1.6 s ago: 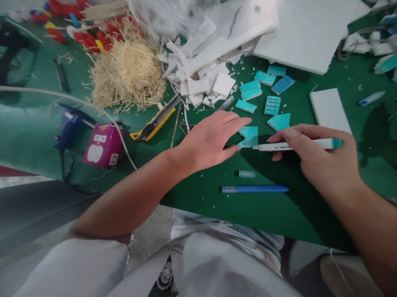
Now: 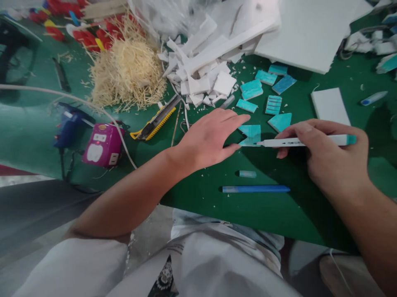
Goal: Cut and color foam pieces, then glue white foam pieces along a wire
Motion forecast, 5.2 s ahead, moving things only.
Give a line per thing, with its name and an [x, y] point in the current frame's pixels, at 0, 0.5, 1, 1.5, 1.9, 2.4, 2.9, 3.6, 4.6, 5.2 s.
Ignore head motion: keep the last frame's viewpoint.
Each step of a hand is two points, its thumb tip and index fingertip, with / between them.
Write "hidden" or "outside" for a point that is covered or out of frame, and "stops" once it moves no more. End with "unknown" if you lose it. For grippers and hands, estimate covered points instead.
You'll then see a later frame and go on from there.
white marker with teal end: [306, 142] [298, 136] [299, 140] [299, 145] [297, 138] [295, 140] [295, 139] [294, 137] stops
right hand: [284, 124]/[277, 138] [279, 125]/[273, 133] [278, 122]/[272, 134] [278, 127]/[274, 140] [279, 125]/[273, 133] [274, 125]/[270, 134] [277, 124]/[272, 134] [276, 123]/[270, 133] stops

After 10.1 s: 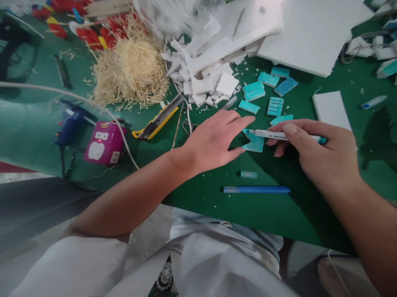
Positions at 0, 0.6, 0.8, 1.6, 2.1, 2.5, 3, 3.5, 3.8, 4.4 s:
white marker with teal end: [288, 136] [287, 137] [287, 137] [287, 137] [286, 135] [285, 136] [285, 136] [283, 135] [283, 137] [298, 136]
right hand: [277, 123]/[269, 131] [277, 123]/[269, 133] [276, 123]/[268, 132] [276, 124]/[268, 132] [276, 124]/[267, 131] [275, 124]/[267, 132] [274, 124]/[266, 131] [272, 125]/[265, 131] [272, 124]/[266, 133] [287, 123]/[276, 132]

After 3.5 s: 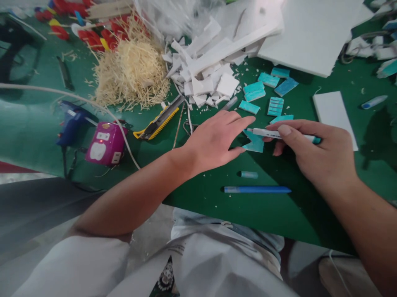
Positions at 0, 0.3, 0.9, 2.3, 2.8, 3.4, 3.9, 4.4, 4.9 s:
white marker with teal end: [284, 135] [283, 137] [299, 137] [293, 144] [292, 141] [292, 145] [291, 145] [293, 145] [291, 142]
right hand: [273, 125]/[266, 132] [273, 124]/[266, 133] [287, 124]/[276, 133] [283, 131]/[274, 141] [282, 131]/[275, 141] [282, 133]/[274, 142] [282, 131]/[273, 142] [282, 130]/[274, 141] [282, 127]/[273, 140]

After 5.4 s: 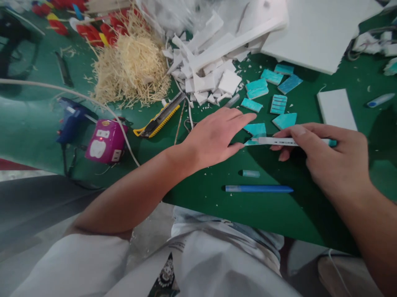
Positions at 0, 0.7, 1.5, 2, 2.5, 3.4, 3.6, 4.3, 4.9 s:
white marker with teal end: [294, 142] [300, 140] [353, 129] [372, 119] [360, 116] [362, 114] [357, 115] [327, 134] [341, 142]
translucent marker cap: [251, 172] [251, 172] [251, 172] [251, 172] [251, 172] [260, 173] [260, 158] [264, 129] [272, 135]
left hand: [237, 141]/[253, 119] [236, 138]/[252, 116] [292, 163]/[290, 149] [291, 143]/[286, 129] [251, 101]/[239, 116] [256, 165]/[247, 170] [258, 153]/[255, 157] [263, 132]/[267, 135] [281, 136]/[269, 139]
right hand: [284, 128]/[275, 140] [293, 126]/[283, 139] [343, 98]/[343, 140] [390, 91]/[353, 130] outside/[355, 118] [372, 94]/[358, 116] [368, 99]/[350, 115] [326, 116]/[307, 130] [317, 135]/[299, 134]

